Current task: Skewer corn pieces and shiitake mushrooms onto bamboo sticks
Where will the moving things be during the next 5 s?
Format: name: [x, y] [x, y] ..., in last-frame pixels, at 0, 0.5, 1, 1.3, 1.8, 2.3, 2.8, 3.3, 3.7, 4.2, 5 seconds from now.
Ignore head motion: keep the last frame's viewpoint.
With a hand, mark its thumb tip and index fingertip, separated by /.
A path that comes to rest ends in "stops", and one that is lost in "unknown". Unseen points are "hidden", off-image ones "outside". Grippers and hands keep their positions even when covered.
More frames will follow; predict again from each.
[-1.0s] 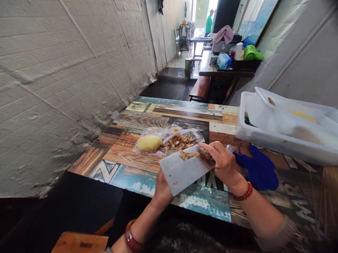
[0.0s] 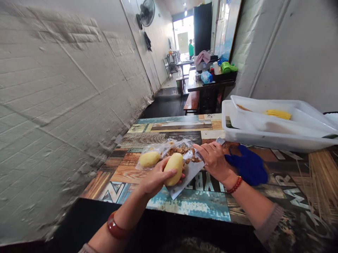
steel cleaver: [190, 173] [181, 174] [185, 180] [186, 171] [181, 157] [182, 142] [176, 153] [173, 155] [175, 156] stops
peeled potato: [173, 169] [166, 147] [184, 160] [171, 144] [143, 163] [141, 176] [136, 146] [142, 141] stops
peeled potato: [149, 159] [149, 159] [149, 159] [149, 159] [149, 159] [149, 159] [149, 159] [149, 159] [148, 159] [149, 159] [128, 141]
left hand: [179, 171]/[181, 162] [170, 144]/[171, 142] [186, 158]/[191, 155] [174, 141]/[174, 141] [142, 159]/[148, 157] [143, 179]/[141, 170] [141, 148]/[135, 144] [143, 142]/[142, 135] [148, 165]/[149, 152] [150, 167]/[149, 154] [134, 144]/[127, 141]
right hand: [203, 155]/[193, 146] [200, 154]/[191, 145] [198, 154]/[190, 147] [202, 156]/[192, 147] [203, 155]/[196, 153] [189, 161]/[191, 156] [178, 164]/[182, 163] [175, 164]/[179, 164] [174, 167]/[181, 167] [176, 165]/[180, 165] [177, 166]/[182, 168]

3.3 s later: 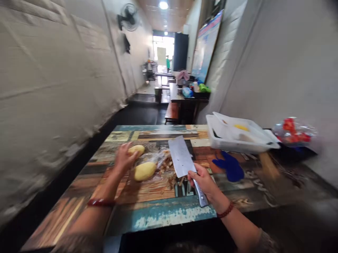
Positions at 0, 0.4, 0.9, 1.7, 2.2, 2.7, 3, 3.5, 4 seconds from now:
steel cleaver: [183, 162] [184, 163] [185, 163] [184, 164] [184, 163] [199, 166] [190, 168] [184, 163] [172, 172]
peeled potato: [145, 171] [149, 170] [150, 169] [121, 151] [124, 152] stops
clear plastic bag with potato peels: [157, 160] [157, 160] [157, 160] [157, 160] [157, 160] [162, 169] [160, 178] stops
left hand: [141, 151]/[138, 143] [150, 176]/[149, 162] [151, 178]/[150, 164] [128, 154]/[118, 150] [126, 154]/[121, 147] [141, 173]/[143, 173] [154, 176]/[156, 162] [195, 209]/[191, 194] [181, 217]/[177, 209]
right hand: [188, 171]/[188, 171] [186, 173]/[189, 173] [187, 172]/[186, 172] [186, 172]/[187, 175] [186, 172]/[188, 173] [201, 175]/[202, 176] [194, 180]/[194, 178] [187, 187]/[183, 176] [224, 168]/[222, 157]

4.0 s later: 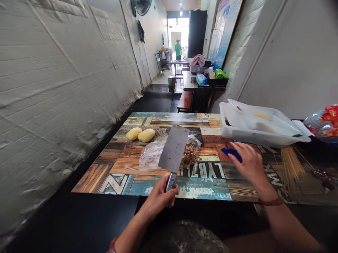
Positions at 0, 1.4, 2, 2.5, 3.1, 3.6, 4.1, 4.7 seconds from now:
steel cleaver: [174, 153] [164, 172] [156, 186] [137, 168] [120, 171] [116, 170] stops
clear plastic bag with potato peels: [156, 154] [156, 154] [156, 154] [156, 154] [156, 154] [156, 154] [168, 152] [181, 143]
blue cloth: [232, 153] [181, 136] [162, 167] [198, 142] [216, 156] [225, 158] stops
left hand: [179, 189]/[177, 184] [158, 211]/[161, 197] [139, 194]/[143, 181] [121, 200]/[118, 188] [112, 197]/[111, 189] [109, 197]/[105, 189] [142, 161]/[138, 152] [160, 143]/[161, 143]
right hand: [228, 154]/[228, 143] [184, 139]/[179, 136] [169, 174]/[161, 169] [198, 144]/[192, 138] [212, 152]/[210, 148] [181, 140]/[178, 136] [184, 143]/[181, 144] [185, 139]/[183, 138]

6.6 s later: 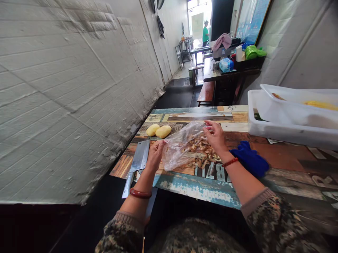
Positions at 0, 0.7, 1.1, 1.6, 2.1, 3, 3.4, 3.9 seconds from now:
clear plastic bag with potato peels: [185, 144] [187, 144] [185, 145] [188, 140] [189, 142] [190, 136] [192, 134] [183, 143]
blue cloth: [251, 160] [251, 160] [251, 160] [251, 160] [251, 160] [255, 152] [256, 151] [229, 117]
left hand: [164, 141]/[170, 144] [168, 144]/[172, 145] [166, 146]/[163, 138] [179, 152]/[175, 143] [173, 147]/[170, 139] [177, 147]/[172, 137] [178, 147]/[173, 137] [164, 147]/[166, 147]
right hand: [203, 129]/[203, 124] [184, 144]/[183, 147] [195, 139]/[189, 138] [196, 136]/[192, 137] [208, 126]/[203, 122] [263, 153]/[256, 146] [255, 158]/[249, 148] [231, 113]/[230, 109]

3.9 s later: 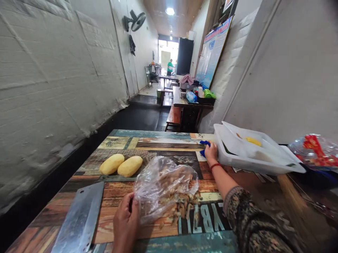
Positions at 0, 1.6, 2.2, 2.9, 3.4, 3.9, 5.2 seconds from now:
clear plastic bag with potato peels: [165, 187] [178, 182] [170, 179] [165, 180] [162, 171] [164, 175] [165, 188]
blue cloth: [205, 148] [214, 210] [227, 206] [232, 217] stops
left hand: [137, 198]/[138, 196] [161, 174]/[163, 168] [153, 198]/[142, 177] [135, 201]/[127, 203] [125, 172]/[119, 173] unknown
right hand: [207, 144]/[205, 140] [206, 204]/[199, 191] [214, 192]/[213, 175] [190, 151]/[190, 154] [187, 143]/[190, 145] [187, 151]/[189, 148] [177, 164]/[181, 168]

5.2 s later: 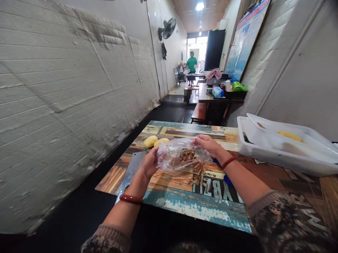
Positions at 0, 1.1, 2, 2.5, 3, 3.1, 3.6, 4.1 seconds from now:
clear plastic bag with potato peels: [182, 155] [182, 158] [177, 163] [174, 172] [162, 180] [162, 183] [161, 216] outside
right hand: [192, 140]/[195, 143] [195, 140]/[192, 135] [183, 138]/[185, 146] [170, 151]/[171, 151] [165, 195]/[157, 182] [165, 204]/[157, 185] [189, 216]/[183, 209] [198, 219]/[190, 204]

